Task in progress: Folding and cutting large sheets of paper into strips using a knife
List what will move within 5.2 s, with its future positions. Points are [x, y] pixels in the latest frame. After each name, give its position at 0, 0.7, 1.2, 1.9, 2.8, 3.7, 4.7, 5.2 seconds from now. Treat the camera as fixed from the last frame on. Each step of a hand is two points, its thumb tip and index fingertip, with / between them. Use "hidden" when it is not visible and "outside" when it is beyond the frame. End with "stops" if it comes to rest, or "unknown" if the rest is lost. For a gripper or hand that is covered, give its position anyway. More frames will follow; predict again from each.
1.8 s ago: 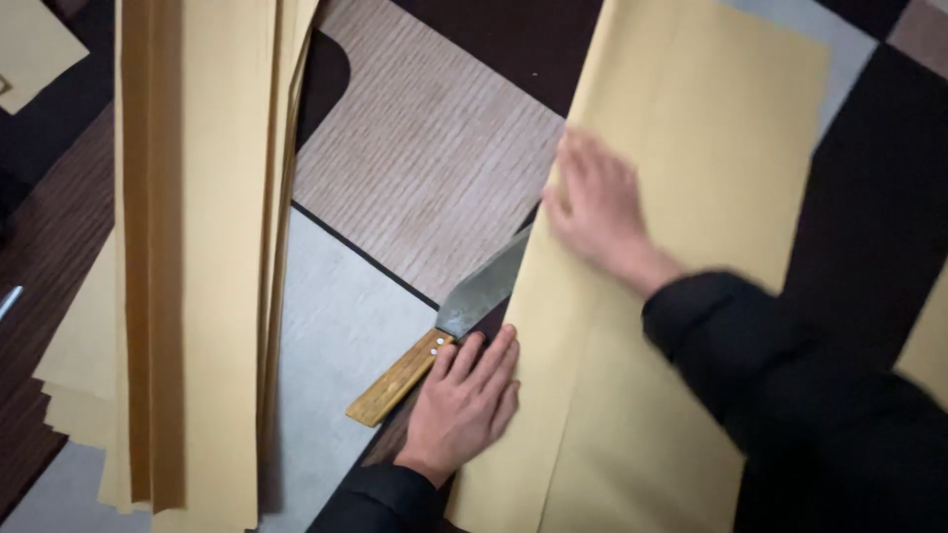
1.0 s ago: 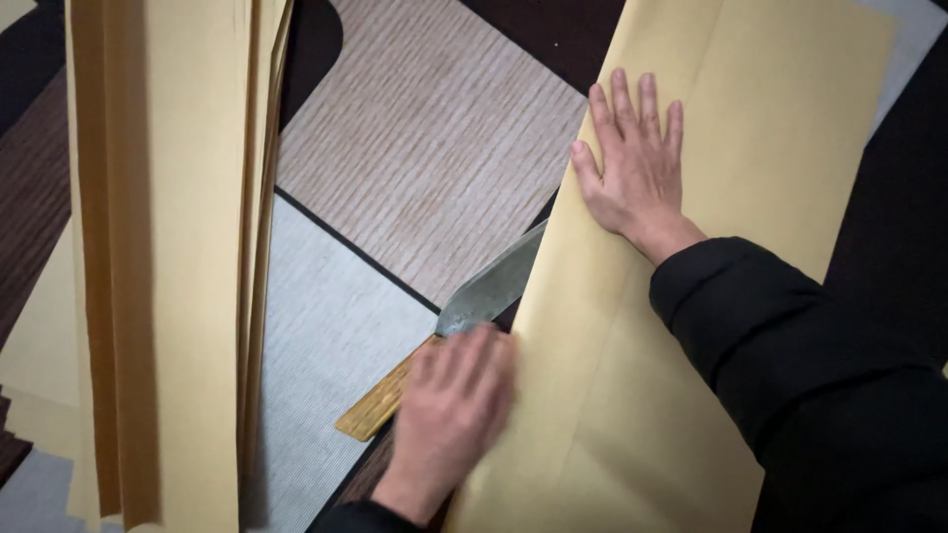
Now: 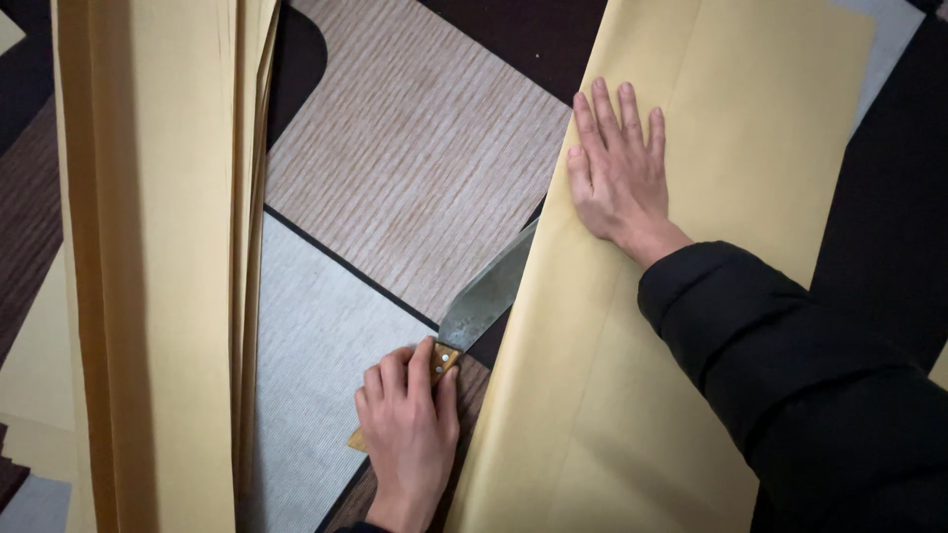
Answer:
knife with wooden handle: [467, 317] [472, 279] [482, 249] [493, 209] [501, 199] [519, 136] [539, 99] [547, 67]
left hand: [450, 372]/[427, 339] [457, 330]/[438, 294] [466, 297]/[445, 263] [481, 259]/[460, 230] [490, 249]/[468, 220] [509, 188]/[486, 160] [528, 155]/[507, 126] [530, 121]/[509, 96]
right hand: [574, 151]/[586, 95] [576, 151]/[588, 94] [577, 151]/[596, 90] [575, 156]/[591, 93] [573, 157]/[592, 88] [577, 156]/[598, 86] stops

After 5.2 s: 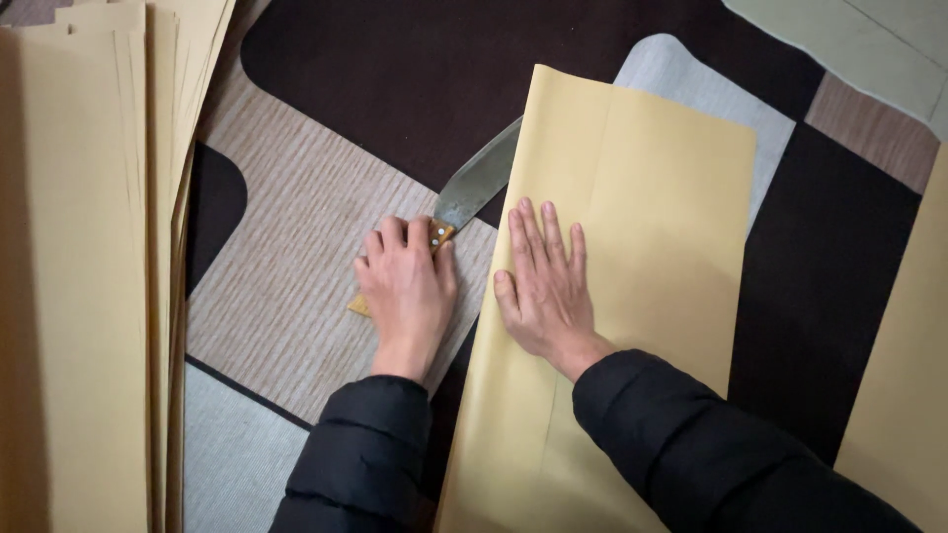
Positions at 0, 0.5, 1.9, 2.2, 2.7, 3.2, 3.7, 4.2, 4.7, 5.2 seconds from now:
knife with wooden handle: [462, 200] [463, 173] [409, 383] outside outside stops
creased yellow paper strip: [515, 370] [515, 370] [515, 370] [515, 370] [574, 424] [584, 455] [566, 504] outside [185, 482] [117, 490]
large yellow paper sheet: [627, 332] [627, 332] [627, 332] [627, 332] [627, 332] [627, 332] [627, 332] [627, 332] [627, 332] [637, 419]
left hand: [451, 250]/[429, 229] [456, 223]/[431, 205] [408, 378]/[386, 361] [429, 517]/[402, 488] outside outside outside outside outside outside
right hand: [501, 275]/[514, 211] [500, 275]/[513, 211] [528, 274]/[545, 279] [590, 317]/[602, 300] [610, 508]/[599, 477] [646, 505]/[598, 498] [624, 532]/[607, 504] outside outside outside

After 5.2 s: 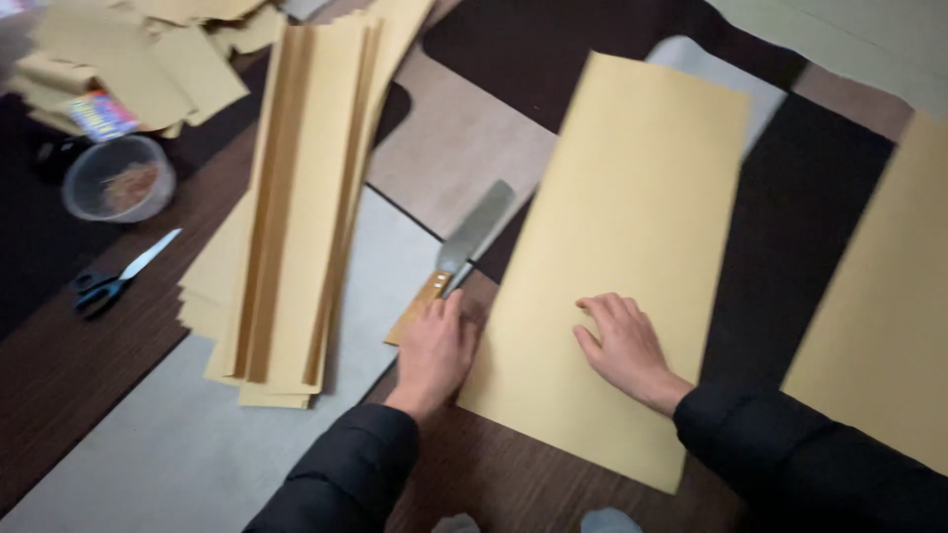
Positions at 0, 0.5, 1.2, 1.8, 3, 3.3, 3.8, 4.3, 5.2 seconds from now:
large yellow paper sheet: [622, 259] [595, 239] [614, 249] stops
left hand: [468, 328]/[459, 295] [495, 341]/[492, 299] [558, 360]/[566, 309] [540, 372]/[555, 322] [533, 379]/[549, 331] [532, 379]/[548, 332] [532, 379]/[546, 332] [531, 378]/[545, 330] [522, 386]/[535, 337]
right hand: [580, 331]/[579, 306] [588, 367]/[592, 317] [576, 317]/[583, 318] [593, 317]/[605, 320] [594, 320]/[604, 323] [593, 320]/[603, 323] [590, 321]/[601, 324] [591, 319]/[601, 323] [579, 320]/[589, 322]

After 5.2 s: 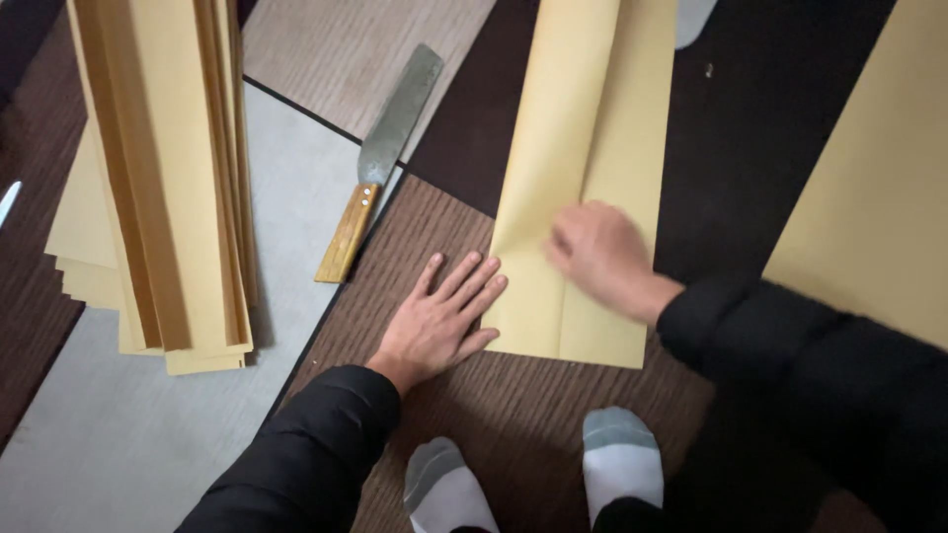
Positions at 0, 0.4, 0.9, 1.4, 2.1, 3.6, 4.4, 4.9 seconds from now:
large yellow paper sheet: [590, 148] [591, 151] [583, 157] [583, 154] [583, 151] [570, 175] [569, 170] [564, 162]
left hand: [498, 334]/[505, 276] [496, 338]/[502, 281] [493, 340]/[502, 283] [490, 337]/[499, 282] [473, 364]/[516, 323] [474, 338]/[486, 287] [471, 337]/[481, 284] [471, 317]/[477, 279]
right hand: [554, 244]/[566, 245] [508, 292]/[489, 259] [507, 250]/[488, 220] [508, 243]/[488, 212] [513, 239]/[492, 209] [504, 196]/[485, 170] [512, 189]/[493, 155] [510, 121]/[500, 90]

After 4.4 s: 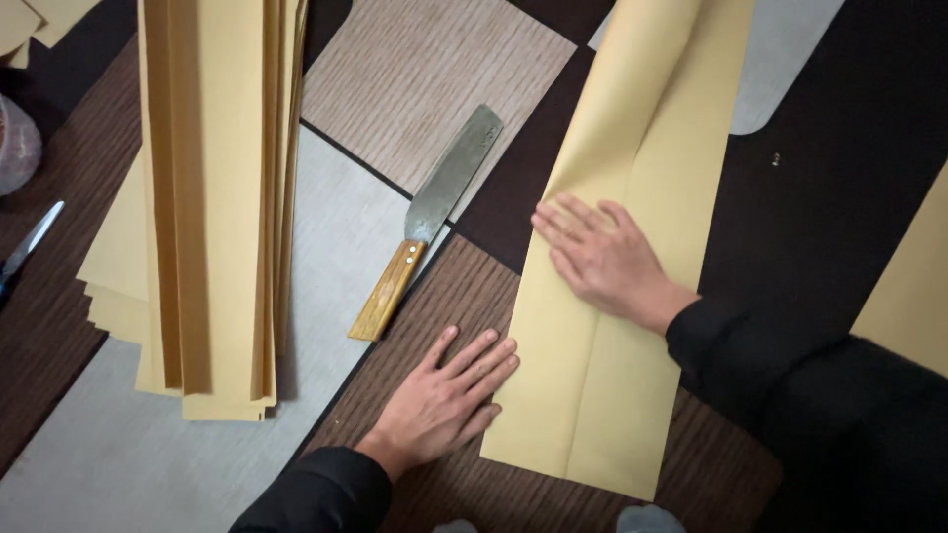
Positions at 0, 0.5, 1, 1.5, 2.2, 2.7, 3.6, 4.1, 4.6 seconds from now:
large yellow paper sheet: [618, 244] [613, 233] [603, 242] [603, 246] [603, 249] [602, 243] [604, 235] [605, 232] [607, 218]
left hand: [499, 411]/[514, 354] [502, 392]/[511, 349] [533, 261]/[546, 205] [532, 272]/[546, 217] [528, 276]/[539, 220] stops
right hand: [554, 256]/[537, 218] [558, 186]/[549, 152] [553, 200]/[537, 161] [566, 174]/[550, 146] [574, 107]/[579, 65] [556, 132]/[569, 86] [544, 107]/[571, 63] [552, 67]/[580, 26] outside

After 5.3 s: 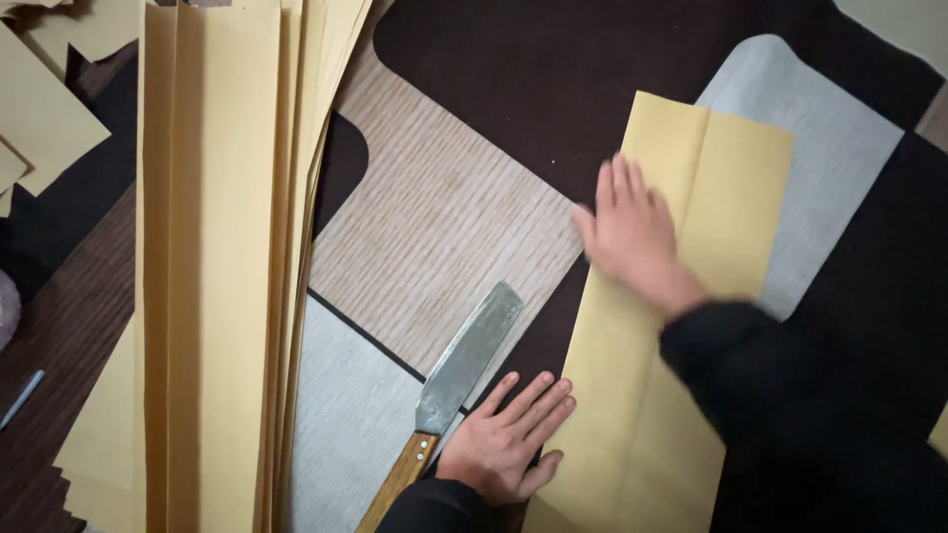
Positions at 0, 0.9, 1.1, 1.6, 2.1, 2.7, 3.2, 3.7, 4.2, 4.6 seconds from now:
knife with wooden handle: [440, 404] [440, 404] [440, 404] [440, 404] [440, 404] [440, 404] [423, 459] outside outside outside
left hand: [557, 456]/[570, 395] [554, 456]/[567, 392] [556, 455]/[569, 390] [559, 447]/[564, 395] outside outside/[512, 499] outside/[383, 480] outside outside outside
right hand: [577, 209]/[609, 163] [598, 152]/[617, 110] [579, 205]/[604, 163] [539, 401]/[551, 345] [546, 395]/[563, 338] [553, 477]/[555, 418] [551, 470]/[555, 414] [542, 479]/[549, 419] [540, 485]/[542, 420] [537, 490]/[544, 420]

